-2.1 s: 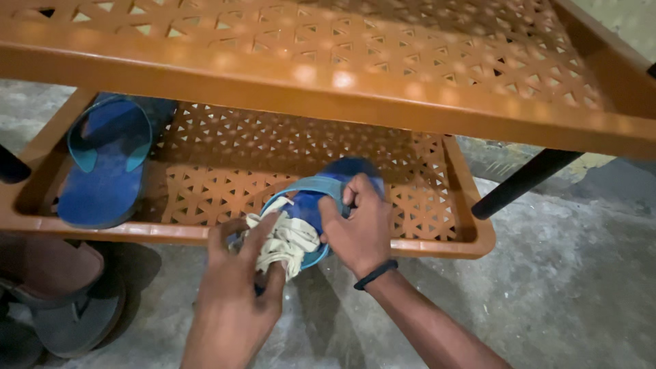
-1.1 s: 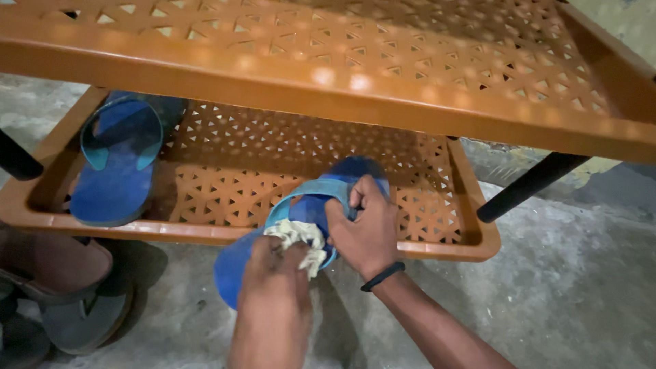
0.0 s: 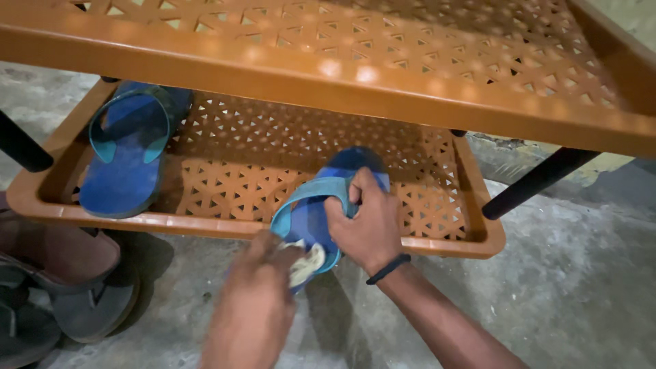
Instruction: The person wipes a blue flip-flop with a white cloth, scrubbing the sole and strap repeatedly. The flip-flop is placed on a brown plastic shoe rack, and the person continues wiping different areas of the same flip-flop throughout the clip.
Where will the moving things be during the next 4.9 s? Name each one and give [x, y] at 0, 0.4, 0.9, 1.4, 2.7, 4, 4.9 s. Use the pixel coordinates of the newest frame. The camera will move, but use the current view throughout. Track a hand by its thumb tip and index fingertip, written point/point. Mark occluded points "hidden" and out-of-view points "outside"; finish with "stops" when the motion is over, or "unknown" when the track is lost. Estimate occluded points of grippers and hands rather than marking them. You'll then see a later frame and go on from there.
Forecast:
blue flip-flop with light blue strap: [309, 220] [315, 216] [304, 222] [312, 212] [307, 225] [309, 223] [317, 204]
white cloth: [303, 262] [284, 229] [312, 252] [312, 242] [270, 225] [264, 233] [306, 230]
left hand: [278, 300]/[298, 252] [267, 256]/[269, 228] [294, 292]/[318, 253] [297, 257]/[302, 228] [259, 246]/[264, 222] [254, 260]/[258, 229] [293, 258]/[302, 226]
right hand: [336, 195]/[356, 199] [335, 194]/[354, 199] [330, 197]/[355, 201] [335, 192]/[358, 196] [336, 191]/[356, 204] [338, 188]/[358, 201] [351, 187]/[370, 192]

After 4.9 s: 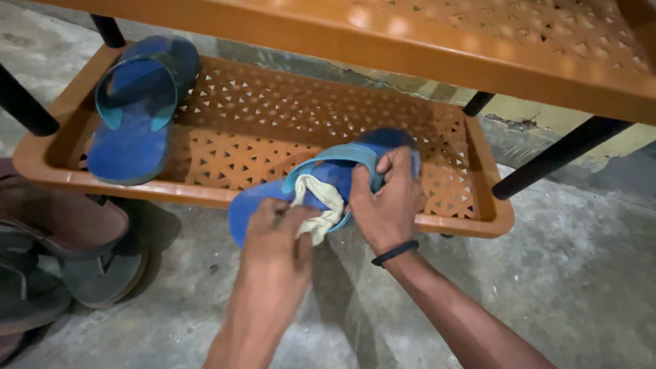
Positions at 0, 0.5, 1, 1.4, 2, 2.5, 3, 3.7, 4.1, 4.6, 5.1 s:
blue flip-flop with light blue strap: [328, 182] [336, 187] [336, 180] [335, 183] [331, 185] [328, 222] [320, 199] [320, 203] [329, 201] [324, 198] [325, 195]
white cloth: [318, 207] [267, 199] [317, 206] [298, 203] [311, 210] [288, 199] [261, 200] [176, 190] [199, 189] [266, 212] [254, 206]
left hand: [304, 235]/[314, 203] [258, 229]/[256, 196] [306, 243]/[312, 208] [295, 234]/[296, 202] [303, 242]/[305, 212] [285, 215]/[286, 194] [261, 208]/[259, 194] [174, 192]/[153, 183] [192, 201]/[174, 186] [284, 223]/[258, 198] [261, 217]/[236, 188]
right hand: [363, 166]/[383, 172] [381, 160]/[397, 167] [380, 162]/[394, 168] [375, 158]/[389, 166] [367, 161]/[381, 169] [340, 169]/[350, 169] [306, 171]/[304, 148] [304, 243]/[306, 161] [315, 237]/[308, 164] [319, 242]/[321, 154] [317, 240]/[319, 155]

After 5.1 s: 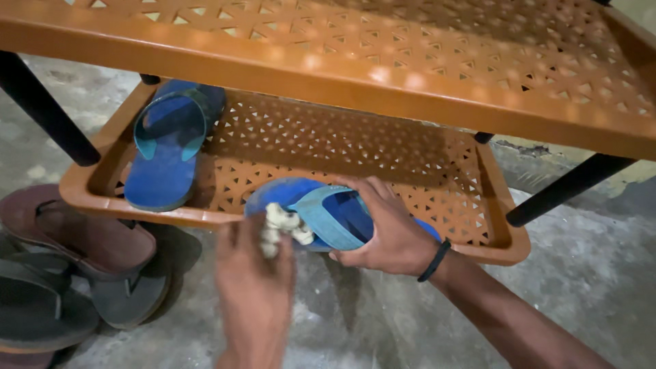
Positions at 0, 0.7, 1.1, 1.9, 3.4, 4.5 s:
white cloth: [281, 228] [283, 232] [259, 227] [283, 230] [257, 223] [324, 268]
left hand: [286, 238]/[265, 212] [290, 241]/[274, 222] [258, 234]/[242, 216] [292, 245]/[280, 215] [261, 238]/[236, 220] [332, 268]/[320, 250]

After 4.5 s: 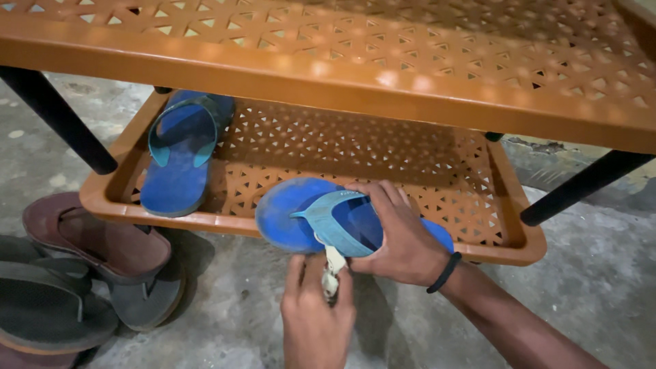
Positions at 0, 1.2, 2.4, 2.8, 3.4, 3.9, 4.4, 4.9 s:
blue flip-flop with light blue strap: [354, 221] [353, 220] [354, 238] [349, 236] stops
white cloth: [332, 269] [259, 218] [334, 224] [293, 220] [241, 217] [280, 227] [288, 238] [289, 224]
left hand: [340, 269]/[327, 250] [266, 228]/[245, 206] [324, 237]/[323, 205] [264, 243]/[263, 209] [223, 231]/[214, 193] [321, 235]/[294, 212] [302, 268]/[296, 218] [299, 247]/[292, 203]
right hand: [345, 263]/[348, 187] [347, 261]/[348, 186] [352, 277]/[344, 199] stops

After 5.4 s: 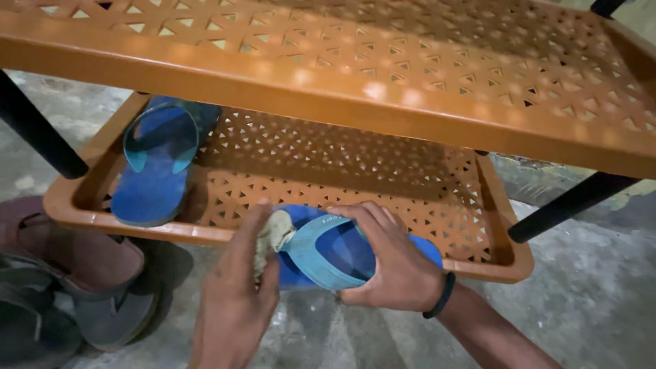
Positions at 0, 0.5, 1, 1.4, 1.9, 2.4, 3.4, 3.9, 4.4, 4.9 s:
white cloth: [274, 237] [243, 216] [266, 225] [284, 237] [250, 230] [283, 234] [231, 234] [242, 233] [250, 235] [264, 237]
left hand: [273, 262]/[262, 211] [234, 241]/[227, 201] [248, 254]/[252, 213] [283, 259]/[277, 220] [224, 249]/[234, 211] [261, 269]/[267, 217] [232, 243]/[222, 223] [235, 245]/[228, 219] [241, 247]/[235, 221] [255, 248]/[248, 219]

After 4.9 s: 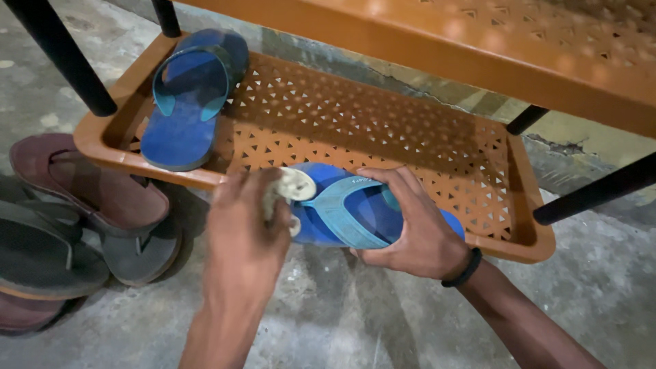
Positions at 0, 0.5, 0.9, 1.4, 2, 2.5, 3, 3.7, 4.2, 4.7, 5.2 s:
blue flip-flop with light blue strap: [364, 209] [363, 211] [361, 210] [363, 215] [367, 206] [367, 205] [368, 208] [362, 207] [365, 208] [361, 203] [384, 211]
white cloth: [290, 192] [308, 201] [286, 190] [357, 210] [325, 191] [307, 183] [339, 211] [315, 198] [345, 206] [369, 238] [320, 208]
left hand: [280, 202]/[275, 172] [300, 211]/[297, 184] [279, 200]/[268, 175] [355, 222]/[342, 194] [320, 199]/[314, 166] [306, 192]/[299, 164] [334, 222]/[326, 194] [313, 207]/[306, 178] [341, 218]/[338, 184] [369, 242]/[365, 216] [320, 214]/[309, 191]
right hand: [359, 253]/[360, 172] [359, 255]/[359, 173] [358, 255]/[361, 172] [359, 253]/[366, 175] [350, 230]/[383, 163] [354, 246]/[372, 168] [354, 251]/[367, 168] [356, 250]/[370, 172] [363, 247]/[370, 169] [365, 248]/[371, 168] [355, 223]/[405, 164]

